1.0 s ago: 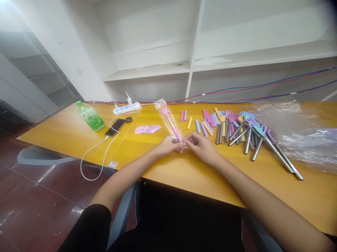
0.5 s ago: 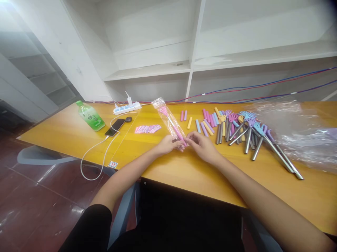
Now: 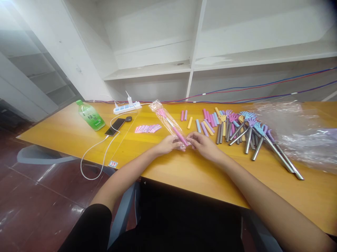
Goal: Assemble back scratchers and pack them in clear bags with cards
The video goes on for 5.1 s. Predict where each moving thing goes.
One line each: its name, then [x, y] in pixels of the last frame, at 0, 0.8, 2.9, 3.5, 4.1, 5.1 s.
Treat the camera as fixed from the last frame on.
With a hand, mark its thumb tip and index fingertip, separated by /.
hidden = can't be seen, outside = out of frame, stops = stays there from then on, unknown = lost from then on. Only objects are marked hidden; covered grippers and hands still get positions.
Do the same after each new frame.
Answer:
pink back scratcher in a clear bag: [170, 125] [186, 146] [168, 159] [167, 168] stops
small pink card: hidden hidden [192, 133] [184, 129] [178, 132] [175, 135]
left hand: [185, 144]/[187, 144] [184, 134]/[182, 133] [174, 125]/[172, 129] [178, 128]/[173, 129] [178, 131]/[173, 129] [177, 127]/[172, 127]
right hand: [186, 138]/[187, 141] [189, 135]/[187, 139] [188, 126]/[188, 127] [186, 129]/[184, 126] [180, 133]/[185, 132] [181, 135]/[178, 133]

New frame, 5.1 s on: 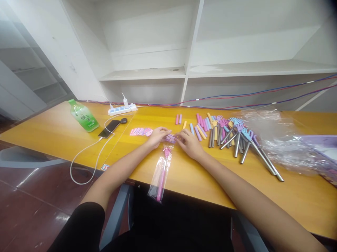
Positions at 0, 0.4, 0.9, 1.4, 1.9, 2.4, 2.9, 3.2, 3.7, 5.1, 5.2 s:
pink back scratcher in a clear bag: [163, 172] [162, 171] [164, 170] [163, 169] [167, 162] [165, 162] [163, 161] [164, 164] [172, 158] hidden hidden
small pink card: [171, 139] [168, 140] [170, 140] [169, 140] [176, 135] [173, 134] [171, 134] [175, 136] [173, 131] hidden hidden
left hand: [172, 130]/[167, 131] [172, 130]/[167, 130] [174, 131]/[169, 131] [170, 127]/[165, 128] [180, 140]/[179, 135] [177, 136]/[177, 133] [170, 128]/[171, 133] [175, 133]/[172, 134] [174, 131]/[170, 132] [174, 139]/[175, 139] [173, 139]/[174, 138]
right hand: [176, 139]/[174, 137] [174, 142]/[171, 138] [173, 143]/[167, 140] [174, 142]/[168, 139] [181, 133]/[178, 132] [178, 136]/[174, 132] [178, 142]/[173, 139] [181, 133]/[183, 131] [176, 136]/[178, 136] [324, 117]/[320, 117] [287, 107]/[284, 110]

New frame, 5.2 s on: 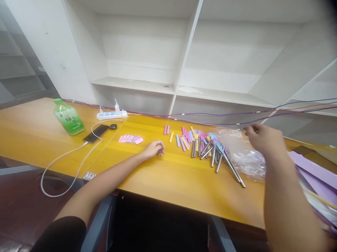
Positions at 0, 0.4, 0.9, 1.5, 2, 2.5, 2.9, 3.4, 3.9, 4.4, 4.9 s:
telescopic metal back scratcher with blue claw: [227, 162] [226, 155] [225, 146] [180, 137] [178, 135] [178, 137] [178, 153] [194, 146] [194, 138] [189, 138] [188, 138]
light blue handle grip: [178, 141] [178, 141] [178, 141] [178, 141] [177, 139] [177, 139] [167, 151] [165, 147] [164, 143] stops
left hand: [162, 149]/[163, 148] [161, 149]/[163, 148] [161, 150]/[163, 149] [161, 151]/[164, 152] [161, 151]/[164, 152] [162, 151]/[164, 152] [169, 147]/[168, 146] unknown
right hand: [246, 129]/[245, 131] [216, 146]/[220, 146] [225, 145]/[227, 146] [177, 140]/[181, 141] [178, 140]/[180, 139] [178, 139]/[181, 139] [167, 142]/[168, 146] [189, 130]/[184, 137] [204, 129]/[201, 138] [200, 130]/[197, 138] [200, 132]/[196, 138]

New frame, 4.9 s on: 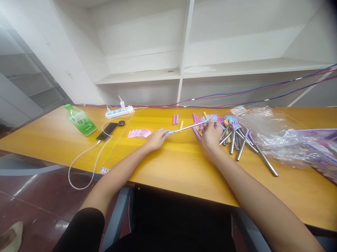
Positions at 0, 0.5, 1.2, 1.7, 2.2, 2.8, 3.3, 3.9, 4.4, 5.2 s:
telescopic metal back scratcher with blue claw: [195, 125] [199, 123] [195, 123] [195, 125] [195, 126] [191, 128] [189, 130] [184, 133] [181, 134] [174, 132]
left hand: [168, 135]/[171, 134] [169, 136]/[171, 135] [168, 134]/[170, 135] [169, 133]/[171, 132] [169, 134]/[172, 133] [172, 135]/[175, 134] [173, 136]/[175, 136] [173, 137]/[174, 139] [173, 138]/[174, 140] [167, 136]/[169, 135]
right hand: [212, 116]/[208, 124] [217, 113]/[212, 122] [208, 116]/[210, 122] [206, 119]/[213, 116] [206, 121]/[212, 118] [200, 123]/[207, 120] [198, 124]/[204, 123] [193, 127]/[199, 126] [190, 130]/[196, 129] [181, 131]/[182, 124]

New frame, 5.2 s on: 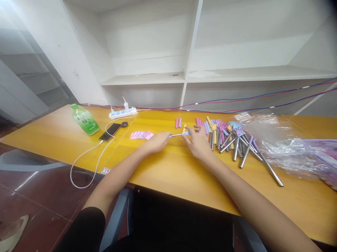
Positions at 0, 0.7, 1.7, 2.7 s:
telescopic metal back scratcher with blue claw: [176, 135] [180, 137] [214, 152] [194, 142]
light blue handle grip: [166, 137] hidden [137, 142] [156, 142]
left hand: [169, 139]/[171, 138] [171, 139]/[168, 139] [140, 144]/[138, 142] [159, 144]/[156, 141]
right hand: [184, 134]/[185, 128] [187, 139]/[191, 141] unknown

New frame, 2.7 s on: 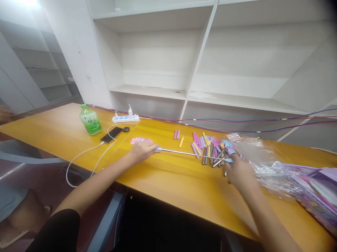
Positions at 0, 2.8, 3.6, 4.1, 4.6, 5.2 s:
telescopic metal back scratcher with blue claw: [192, 154] [203, 164] [202, 164] [179, 164] [181, 165] [182, 164]
light blue handle grip: [156, 149] hidden [135, 148] [151, 156] [152, 157] hidden
left hand: [159, 151]/[156, 148] [133, 141]/[132, 145] [135, 146]/[132, 149] [166, 162]/[166, 165] [167, 163]/[167, 164] [154, 157]/[155, 160]

